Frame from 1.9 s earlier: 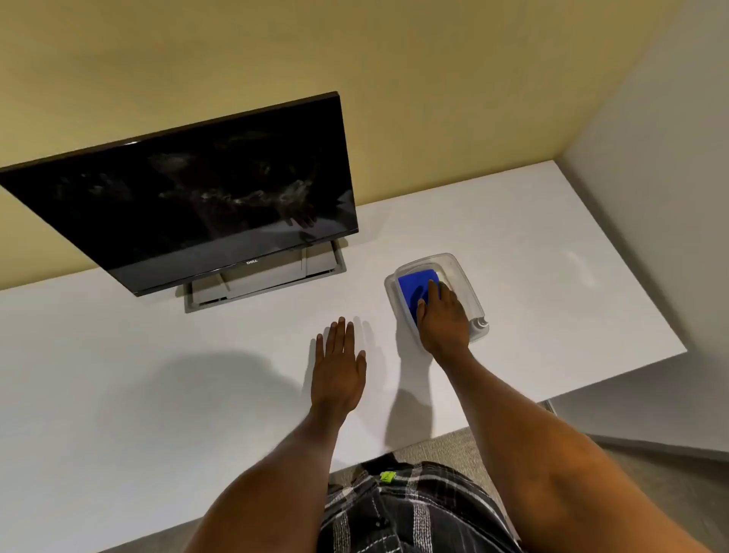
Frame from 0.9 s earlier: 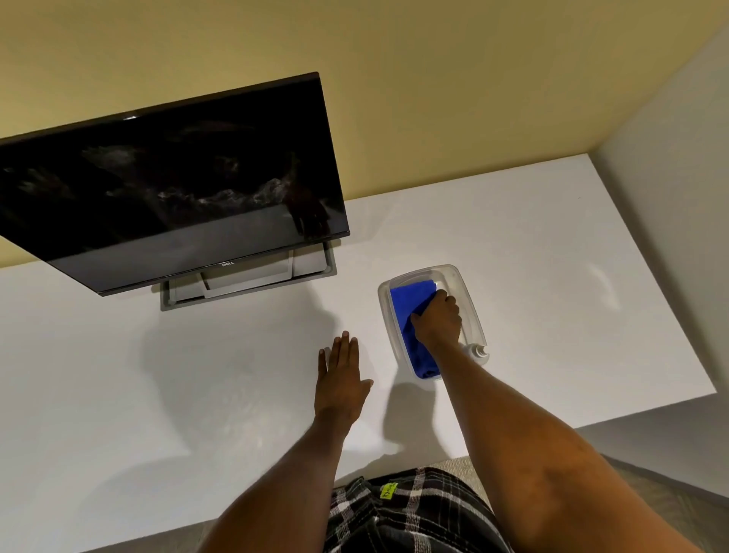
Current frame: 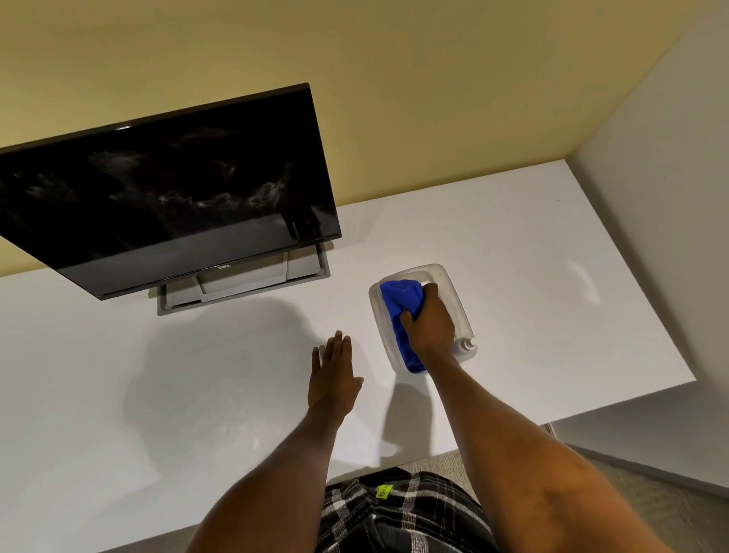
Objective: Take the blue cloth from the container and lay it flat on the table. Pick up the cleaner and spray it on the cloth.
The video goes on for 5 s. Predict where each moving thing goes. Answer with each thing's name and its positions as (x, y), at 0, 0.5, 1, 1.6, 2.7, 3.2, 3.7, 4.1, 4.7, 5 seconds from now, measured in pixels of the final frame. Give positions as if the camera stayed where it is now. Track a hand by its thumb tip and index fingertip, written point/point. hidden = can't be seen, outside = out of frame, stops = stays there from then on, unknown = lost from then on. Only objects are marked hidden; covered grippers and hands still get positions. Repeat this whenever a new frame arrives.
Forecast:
blue microfiber cloth: (403, 319) (392, 287) (310, 289) (268, 389) (286, 369) stops
left hand: (359, 372)/(342, 332) (347, 367)/(329, 326) (285, 381)/(264, 340) (208, 414)/(184, 379) (221, 389)/(207, 352) (229, 397)/(215, 359) (233, 389)/(219, 356) (283, 398)/(267, 359) stops
right hand: (407, 309)/(415, 300) (390, 293)/(396, 285) (300, 285)/(314, 266) (244, 368)/(256, 352) (238, 396)/(230, 358) (245, 390)/(242, 354) (292, 375)/(302, 341) (423, 358)/(440, 340) (460, 366)/(460, 350) (455, 361)/(458, 345)

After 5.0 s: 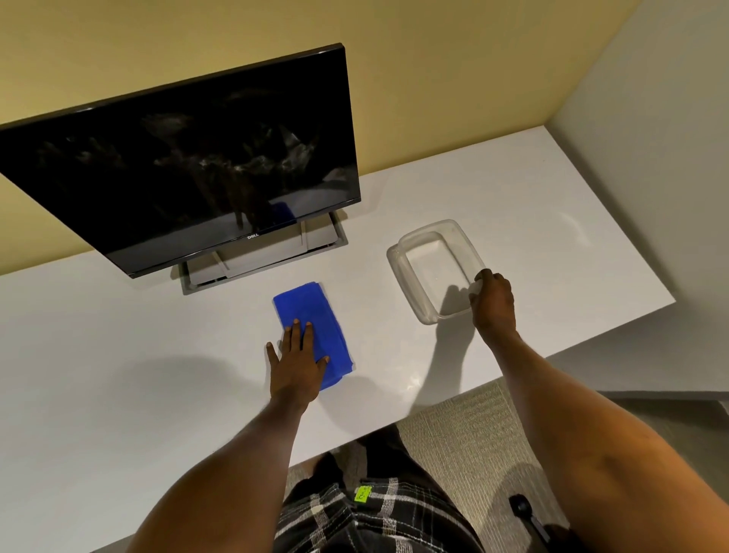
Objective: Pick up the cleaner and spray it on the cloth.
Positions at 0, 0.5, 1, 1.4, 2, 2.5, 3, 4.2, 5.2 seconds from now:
small white spray bottle: (476, 288) (447, 242) (363, 282) (335, 301) (319, 312) (316, 311) (315, 310) hidden (375, 321)
left hand: (326, 354)/(306, 322) (321, 347)/(302, 316) (294, 355)/(273, 325) (268, 364)/(247, 335) (262, 368)/(241, 341) (265, 374)/(243, 344) (267, 377)/(243, 344) (272, 393)/(242, 350) (288, 388)/(257, 352)
right hand: (480, 297)/(480, 284) (447, 238)/(448, 237) (355, 284)/(357, 272) (317, 307)/(332, 290) (302, 315)/(314, 290) (306, 313)/(314, 289) (306, 304)/(315, 298) (323, 341)/(327, 318) (366, 322)/(373, 309)

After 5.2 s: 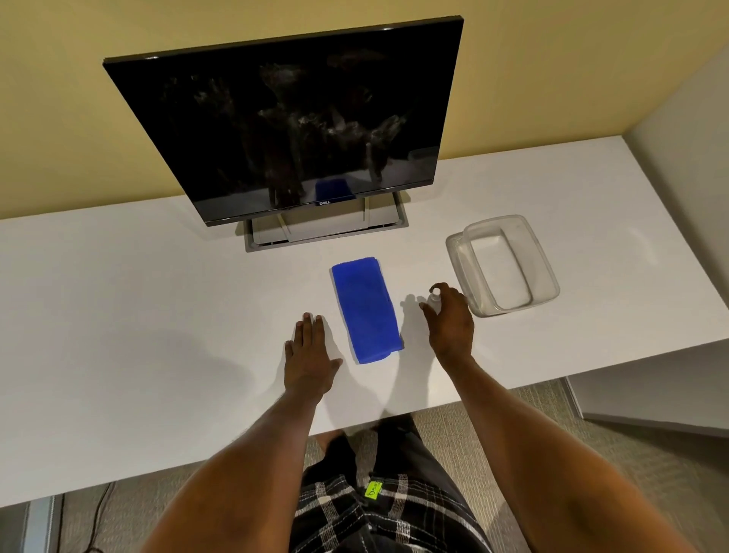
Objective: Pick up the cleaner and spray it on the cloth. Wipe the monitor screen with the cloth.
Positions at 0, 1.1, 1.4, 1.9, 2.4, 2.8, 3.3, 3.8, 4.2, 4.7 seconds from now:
blue microfiber cloth: (367, 310) (367, 310) (367, 310) (367, 310) (366, 313) (362, 305) (390, 226) (455, 112) (435, 54) (417, 93)
small white spray bottle: (435, 302) (455, 301) stops
left hand: (339, 355)/(314, 315) (340, 358)/(316, 319) (340, 358)/(316, 319) (335, 350)/(312, 314) (327, 338)/(305, 303) (323, 319)/(303, 285) (320, 214)/(307, 172) (291, 67)/(268, 1) (284, 48)/outside (282, 53)/(266, 24)
right hand: (428, 302)/(436, 291) (444, 320)/(468, 304) (426, 342)/(439, 336) (369, 294)/(385, 286) (357, 297)/(376, 289) (352, 284)/(366, 277) (394, 210)/(397, 201) (463, 99)/(481, 66) (435, 92)/(450, 27) (413, 119)/(408, 52)

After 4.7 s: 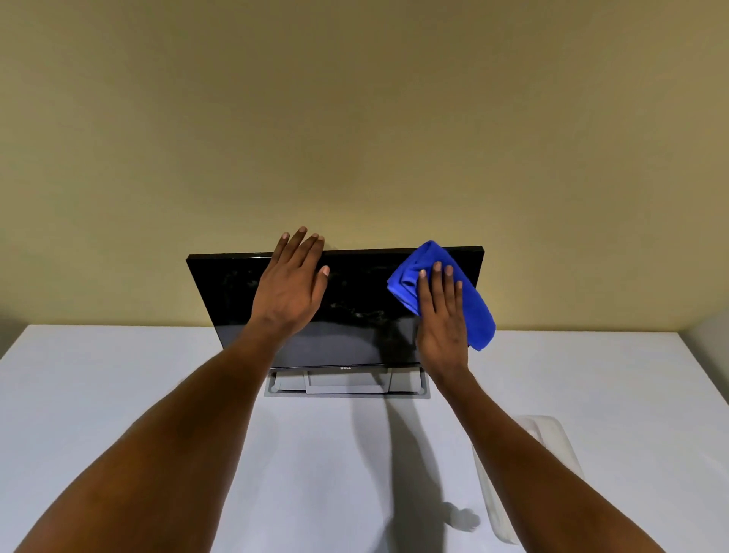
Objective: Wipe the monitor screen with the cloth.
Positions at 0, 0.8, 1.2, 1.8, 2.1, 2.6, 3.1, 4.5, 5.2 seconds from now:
blue microfiber cloth: (441, 294) (425, 325) (466, 281) (408, 351) (444, 356) (475, 278) (448, 298) (457, 281) (363, 286)
left hand: (321, 264)/(315, 239) (315, 270)/(315, 238) (316, 270)/(315, 238) (318, 272)/(314, 238) (319, 273)/(314, 237) (323, 273)/(315, 236) (322, 273)/(315, 237) (319, 270)/(314, 237) (242, 269)/(239, 243)
right hand: (435, 317)/(431, 269) (425, 339)/(390, 324) (460, 298)/(431, 265) (415, 364)/(378, 355) (450, 371)/(417, 365) (475, 291)/(435, 278) (440, 317)/(405, 292) (450, 292)/(416, 264) (352, 298)/(318, 270)

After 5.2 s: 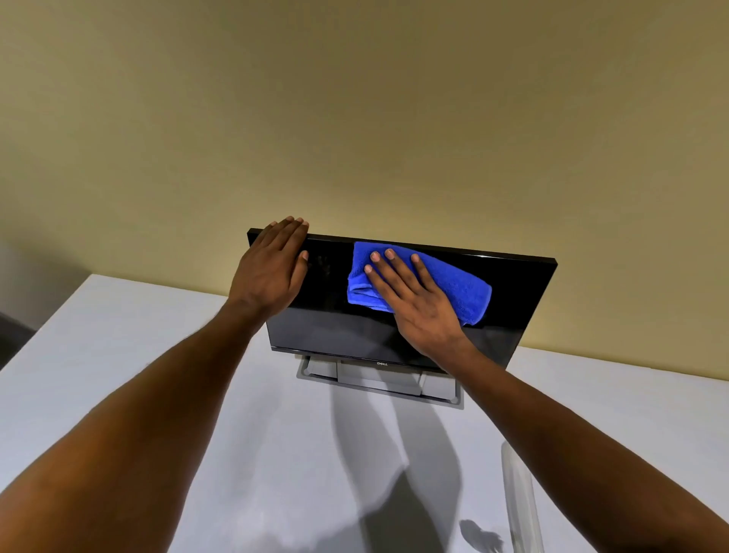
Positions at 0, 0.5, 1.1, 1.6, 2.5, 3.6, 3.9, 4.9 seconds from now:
blue microfiber cloth: (418, 284) (400, 344) (450, 374) (388, 333) (444, 291) (532, 320) (523, 289) (516, 287)
right hand: (404, 295)/(375, 261) (400, 358)/(364, 339) (443, 384)/(406, 371) (381, 343)/(348, 322) (426, 305)/(421, 259) (532, 336)/(495, 298) (508, 292)/(507, 245) (519, 294)/(519, 248)

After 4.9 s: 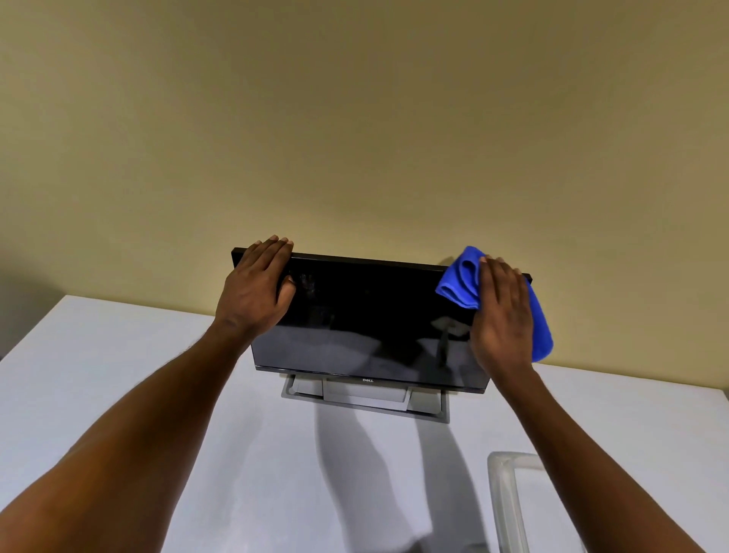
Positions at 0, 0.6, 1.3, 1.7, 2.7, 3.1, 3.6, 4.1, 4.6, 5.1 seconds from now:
blue microfiber cloth: (496, 301) (412, 296) (401, 293) (375, 292) (337, 360) (400, 371) (294, 371) (374, 363) (387, 310) (306, 353)
left hand: (285, 277)/(286, 244) (282, 274)/(285, 244) (270, 275)/(269, 236) (241, 267)/(250, 238) (241, 270)/(248, 240) (249, 262)/(255, 243) (248, 263)/(251, 243) (252, 261)/(253, 242) (257, 258)/(258, 241) (259, 258)/(260, 244)
right hand: (498, 308)/(497, 263) (395, 306)/(386, 261) (396, 305)/(373, 264) (364, 300)/(343, 261) (329, 372)/(296, 356) (391, 377)/(359, 363) (275, 386)/(251, 362) (366, 375)/(331, 359) (373, 318)/(357, 278) (291, 366)/(265, 341)

